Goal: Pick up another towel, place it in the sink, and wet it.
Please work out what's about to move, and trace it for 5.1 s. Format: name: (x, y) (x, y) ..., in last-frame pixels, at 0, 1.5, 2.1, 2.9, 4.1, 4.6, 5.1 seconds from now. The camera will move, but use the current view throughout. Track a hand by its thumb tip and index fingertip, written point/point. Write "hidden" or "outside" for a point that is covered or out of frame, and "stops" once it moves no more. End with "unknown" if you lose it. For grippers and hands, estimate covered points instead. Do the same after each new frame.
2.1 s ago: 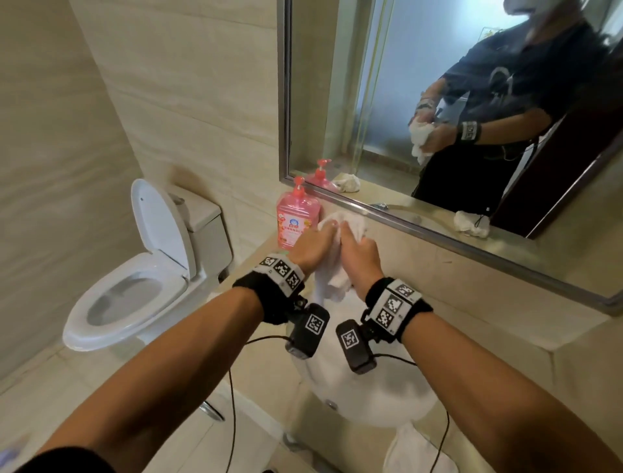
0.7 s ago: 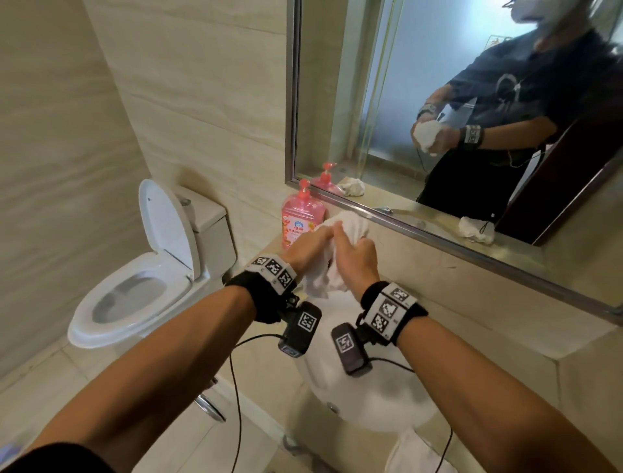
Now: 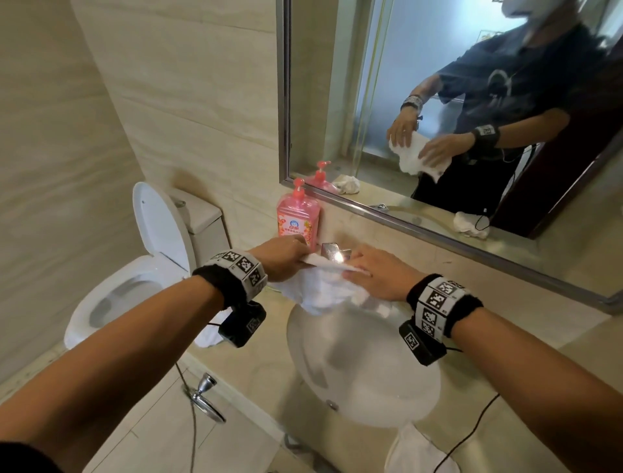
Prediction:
white towel with red flower emblem: (323, 285) (335, 287) (339, 290) (334, 268) (329, 274) (321, 263) (327, 307)
left hand: (313, 261)/(309, 261) (320, 238)/(317, 249) (343, 220)/(348, 245) (316, 250)/(309, 260) (306, 264)/(307, 263) (320, 241)/(328, 258) (322, 309)/(312, 299)
right hand: (344, 273)/(351, 276) (358, 272)/(380, 277) (349, 219)/(339, 239) (358, 257)/(363, 265) (348, 292)/(361, 286) (322, 238)/(318, 249) (339, 307)/(353, 320)

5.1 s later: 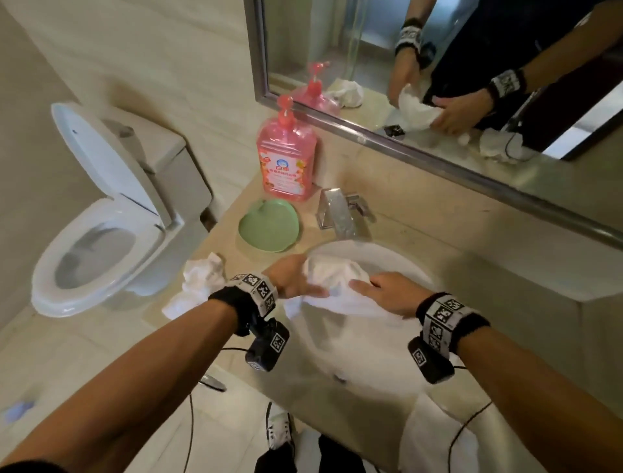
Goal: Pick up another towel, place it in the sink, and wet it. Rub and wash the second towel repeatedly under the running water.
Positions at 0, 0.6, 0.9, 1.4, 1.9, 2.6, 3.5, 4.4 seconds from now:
white towel with red flower emblem: (336, 283) (348, 255) (357, 249) (320, 259) (349, 260) (344, 274) (345, 266) (354, 256)
left hand: (330, 289)/(315, 271) (340, 247)/(335, 248) (348, 244)/(345, 251) (319, 241)/(323, 246) (345, 241)/(342, 248) (348, 244)/(352, 240) (336, 244)/(335, 245) (336, 243)/(338, 245)
right hand: (352, 284)/(369, 298) (360, 223)/(353, 221) (366, 222)/(359, 211) (338, 262)/(332, 258) (350, 241)/(363, 247) (340, 251)/(339, 254) (343, 244)/(338, 246) (358, 253)/(358, 242)

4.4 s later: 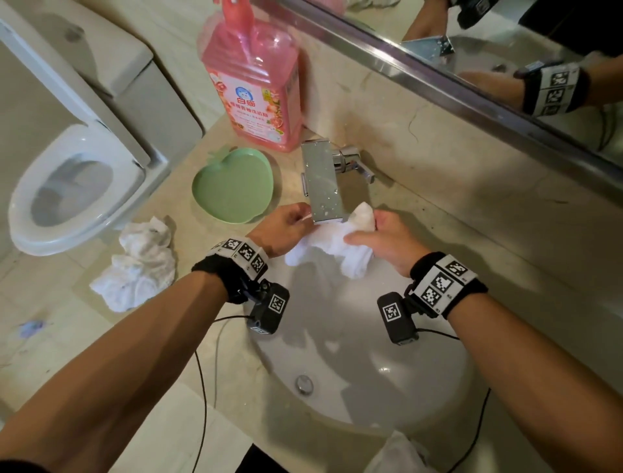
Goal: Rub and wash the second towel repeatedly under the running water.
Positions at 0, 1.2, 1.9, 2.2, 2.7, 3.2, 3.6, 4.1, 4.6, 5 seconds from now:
white towel with red flower emblem: (338, 242) (336, 243) (328, 241) (338, 250) (329, 241) (336, 249) (332, 237) (314, 255) (339, 239) (317, 248)
left hand: (315, 221)/(319, 223) (319, 221)/(327, 221) (312, 231)/(311, 231) (330, 223)/(339, 211) (308, 230)/(313, 228) (322, 225)/(335, 215) (298, 205)/(304, 209) (322, 225)/(328, 219) (318, 228)/(313, 234) (311, 217)/(314, 220)
right hand: (344, 240)/(346, 224) (353, 226)/(341, 223) (337, 203)/(329, 205) (335, 233)/(344, 221) (336, 212)/(335, 203) (340, 228)/(339, 232) (335, 229)/(337, 218) (310, 244)/(306, 223) (346, 213)/(347, 211) (312, 229)/(307, 223)

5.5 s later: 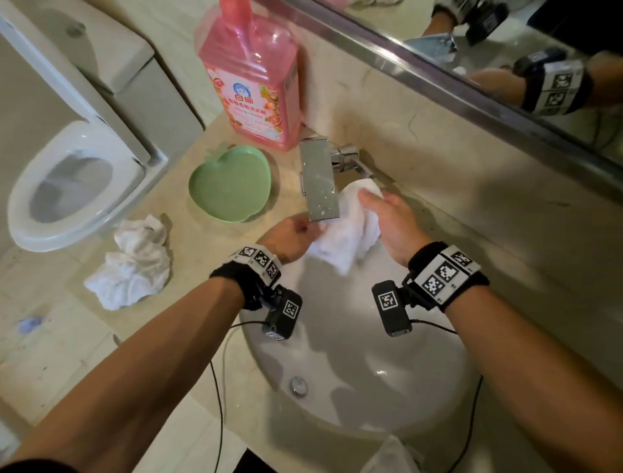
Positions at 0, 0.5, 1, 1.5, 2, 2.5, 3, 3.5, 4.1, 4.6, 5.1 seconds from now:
white towel with red flower emblem: (349, 232) (324, 236) (310, 250) (317, 252) (320, 251) (322, 256) (315, 249) (319, 257) (348, 243) (300, 245) (320, 258)
left hand: (324, 224)/(322, 231) (292, 196)/(285, 219) (268, 214)/(259, 241) (300, 232)/(300, 246) (314, 247)/(319, 248) (302, 256)/(306, 243) (288, 239)/(275, 231) (289, 237)/(288, 234) (318, 218)/(321, 222) (283, 215)/(293, 224) (297, 265)/(289, 238)
right hand: (358, 193)/(353, 198) (352, 209)/(353, 205) (364, 238)/(362, 221) (340, 231)/(334, 227) (328, 239)/(321, 227) (344, 250)/(323, 235) (357, 227)/(325, 213) (372, 232)/(368, 241) (384, 221)/(377, 216) (334, 218)/(335, 232) (327, 219)/(320, 221)

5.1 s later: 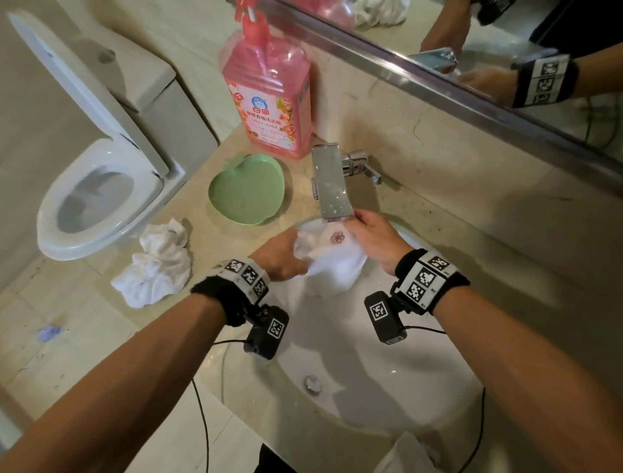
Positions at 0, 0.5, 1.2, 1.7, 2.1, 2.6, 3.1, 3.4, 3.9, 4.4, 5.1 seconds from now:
white towel with red flower emblem: (332, 257) (354, 246) (330, 241) (365, 244) (337, 241) (301, 245) (342, 246) (358, 242) (330, 249) (344, 236) (347, 239)
left hand: (310, 264)/(302, 239) (339, 224)/(329, 227) (306, 231)/(299, 227) (332, 223)/(335, 221) (306, 212)/(309, 217) (281, 236)/(279, 225) (318, 226)/(313, 223) (326, 222)/(333, 222) (324, 236)/(331, 229) (334, 251)/(329, 233) unknown
right hand: (338, 219)/(332, 222) (377, 240)/(378, 229) (350, 234)/(354, 228) (376, 225)/(381, 223) (360, 250)/(364, 225) (328, 233)/(329, 245) (361, 226)/(372, 234) (382, 215)/(381, 221) (328, 243)/(331, 214) (357, 243)/(348, 224) (342, 248)/(351, 242)

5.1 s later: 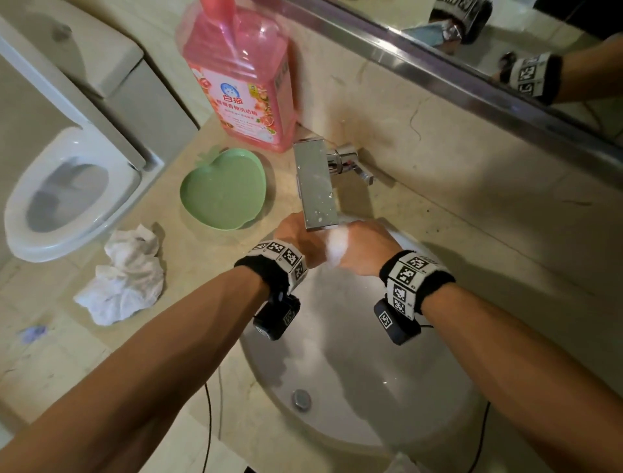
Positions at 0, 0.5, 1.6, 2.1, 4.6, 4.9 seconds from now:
white towel with red flower emblem: (336, 244) (330, 239) (342, 250) (326, 249) (329, 247) (323, 244)
right hand: (331, 253)/(341, 247) (329, 250)/(331, 231) (347, 239)/(347, 221) (335, 251)/(337, 236) (328, 256)/(338, 251) (321, 254)/(312, 249)

